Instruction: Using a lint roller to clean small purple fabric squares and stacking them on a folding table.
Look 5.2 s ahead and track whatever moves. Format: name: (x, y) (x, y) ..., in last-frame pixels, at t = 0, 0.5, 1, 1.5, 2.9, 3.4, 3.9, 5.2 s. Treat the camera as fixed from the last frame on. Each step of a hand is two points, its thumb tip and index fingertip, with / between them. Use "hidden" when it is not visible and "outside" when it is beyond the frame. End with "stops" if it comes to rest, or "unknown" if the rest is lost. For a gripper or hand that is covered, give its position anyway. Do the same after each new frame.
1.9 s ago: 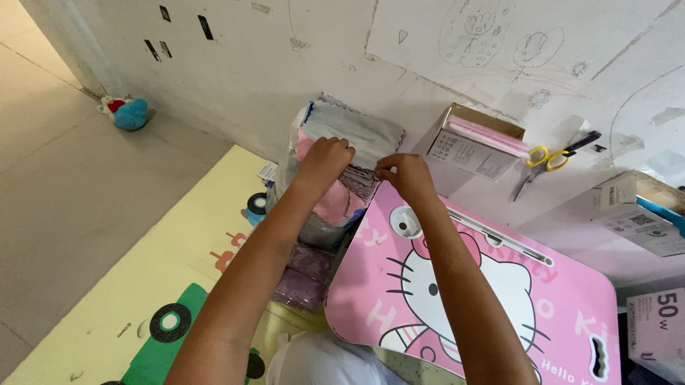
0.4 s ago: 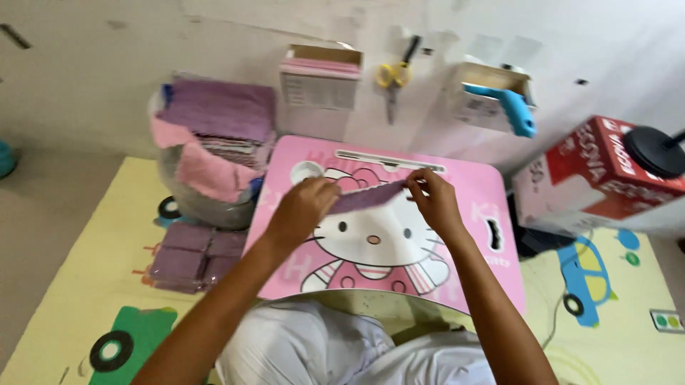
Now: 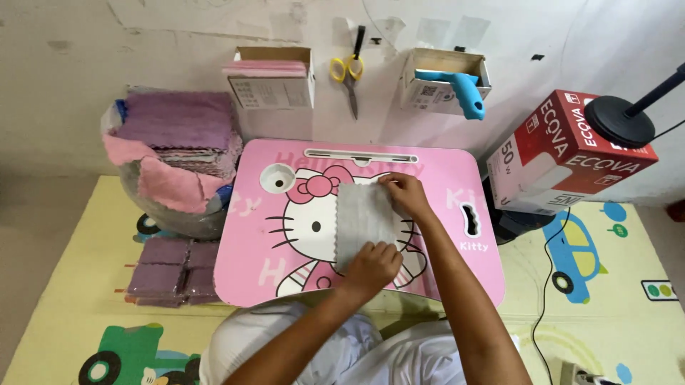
blue lint roller: (458, 87) (458, 87) (455, 83) (463, 65) (380, 241) (379, 223) (382, 246) (389, 229)
left hand: (393, 255)/(392, 261) (380, 260)/(380, 252) (342, 238)/(342, 216) stops
right hand: (385, 184)/(378, 181) (426, 184)/(428, 169) (443, 84)/(468, 74) (474, 78)/(482, 61) (381, 279)/(388, 248) (376, 254)/(382, 227) (381, 283)/(388, 253) (393, 271)/(400, 242)

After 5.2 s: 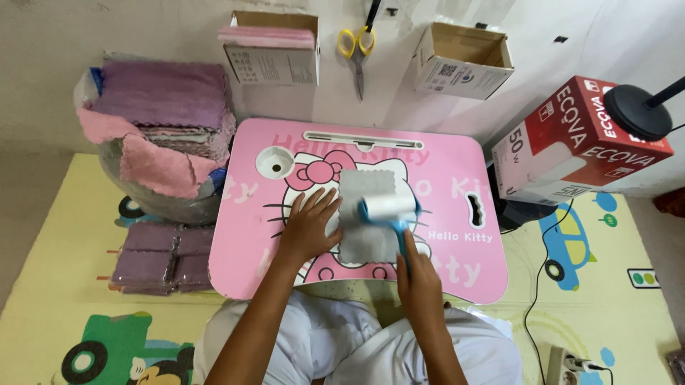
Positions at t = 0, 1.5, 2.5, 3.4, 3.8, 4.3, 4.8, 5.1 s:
blue lint roller: (393, 217) (364, 192) (457, 98) (468, 53) (478, 63) stops
left hand: (342, 231)/(341, 199) (346, 235)/(330, 194) (344, 235)/(331, 196) (344, 232)/(331, 192) (343, 223)/(334, 195) (338, 222)/(334, 201) (361, 272)/(355, 231) (346, 260)/(348, 252)
right hand: (398, 261)/(408, 231) (367, 230)/(372, 202) (463, 148)/(483, 114) (475, 50)/(491, 36) (566, 115)/(601, 98) (379, 268)/(379, 255) (390, 250)/(391, 251) (389, 273)/(393, 256)

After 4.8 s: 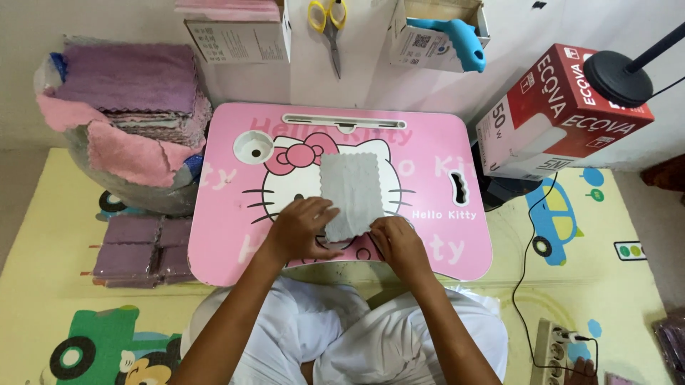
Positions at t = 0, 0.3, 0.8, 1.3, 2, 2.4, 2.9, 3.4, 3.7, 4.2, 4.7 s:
blue lint roller: (454, 34) (454, 34) (454, 34) (454, 34) (454, 34) (454, 34) (454, 34) (454, 34) (454, 34) (450, 27) (496, 27)
left hand: (343, 253)/(337, 212) (330, 242)/(331, 234) (329, 218)/(328, 216) (328, 190)/(326, 189) (327, 187)/(321, 183) (355, 202)/(353, 184) (344, 202)/(342, 177) (334, 205)/(332, 178) (332, 200)/(334, 177) (337, 209)/(329, 189) (327, 204)/(324, 189)
right hand: (372, 230)/(373, 231) (371, 252)/(374, 235) (382, 219)/(381, 219) (382, 197)/(383, 199) (379, 193)/(382, 196) (380, 192)/(384, 193) (360, 201)/(363, 178) (360, 203)/(365, 178) (472, 132)/(513, 122) (441, 41)/(457, 18) (513, 83)/(521, 43)

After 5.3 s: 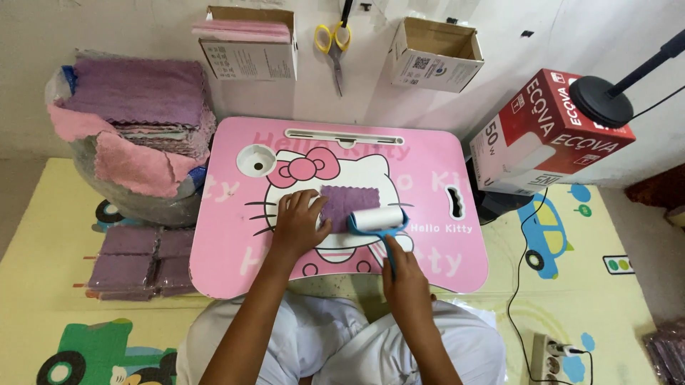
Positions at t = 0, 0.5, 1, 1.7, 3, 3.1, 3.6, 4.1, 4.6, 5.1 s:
blue lint roller: (380, 228) (379, 228) (371, 199) (354, 203) (362, 216) (356, 201) (381, 204) (463, 34) (450, 55) (455, 58)
left hand: (327, 218)/(325, 198) (327, 220)/(323, 202) (325, 221)/(322, 202) (323, 224)/(314, 192) (327, 228)/(311, 187) (326, 228)/(312, 190) (329, 229)/(313, 190) (330, 229)/(314, 191) (328, 228)/(314, 189) (321, 210)/(316, 185)
right hand: (386, 262)/(388, 235) (384, 263)/(385, 239) (375, 227)/(376, 206) (362, 234)/(361, 211) (367, 253)/(369, 227) (362, 234)/(361, 211) (388, 244)/(391, 219) (477, 64)/(489, 36) (458, 68)/(455, 52) (414, 197)/(419, 195)

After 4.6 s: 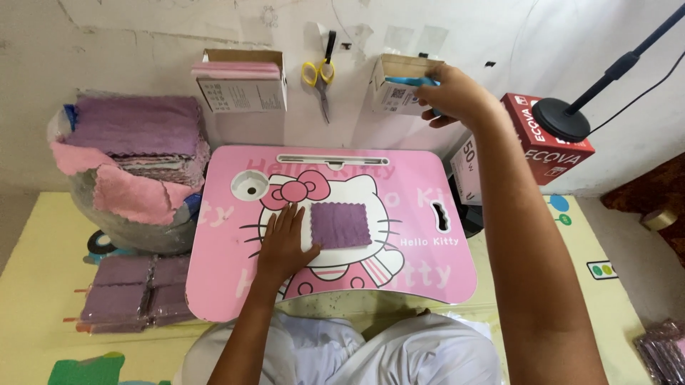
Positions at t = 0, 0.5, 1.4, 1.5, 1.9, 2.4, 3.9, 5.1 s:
left hand: (316, 245)/(302, 208) (309, 228)/(304, 204) (324, 246)/(318, 233) (326, 248)/(317, 223) (321, 247)/(332, 234) (322, 253)/(328, 246) (345, 238)/(353, 223) (331, 239)/(328, 230)
right hand: (424, 94)/(421, 80) (396, 211)/(399, 209) (362, 250)/(354, 247) (365, 250)/(356, 248) (366, 250)/(359, 248) (368, 251)/(361, 237) (362, 222)/(365, 218) (413, 88)/(423, 69)

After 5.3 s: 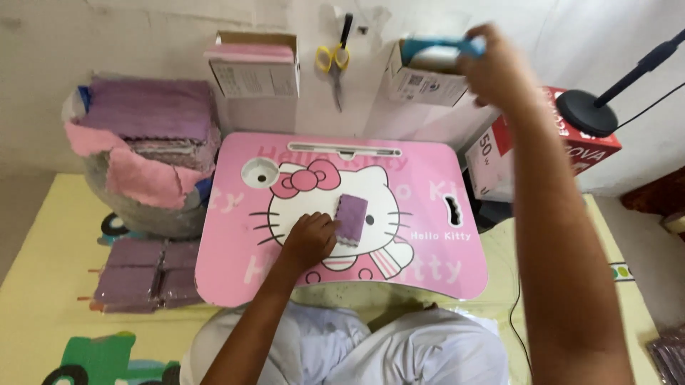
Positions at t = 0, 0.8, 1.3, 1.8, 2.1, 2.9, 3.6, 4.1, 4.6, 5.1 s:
blue lint roller: (444, 49) (368, 232) (360, 215) (356, 198) (362, 220) (369, 245) (363, 224) (366, 196) (459, 47) (434, 64)
left hand: (329, 232)/(336, 226) (332, 240)/(326, 244) (331, 242)/(336, 239) (334, 242)/(330, 243) (324, 234)/(332, 231) (317, 224)/(336, 215) (315, 220)/(328, 212) (318, 224)/(329, 211) (335, 226)/(339, 208) (335, 227)/(338, 207)
right hand: (464, 56)/(466, 40) (374, 268)/(380, 244) (363, 250)/(368, 227) (361, 230)/(364, 208) (363, 257)/(370, 234) (372, 290)/(378, 263) (366, 262)/(371, 236) (371, 231)/(378, 206) (464, 79)/(476, 52) (449, 71)/(445, 59)

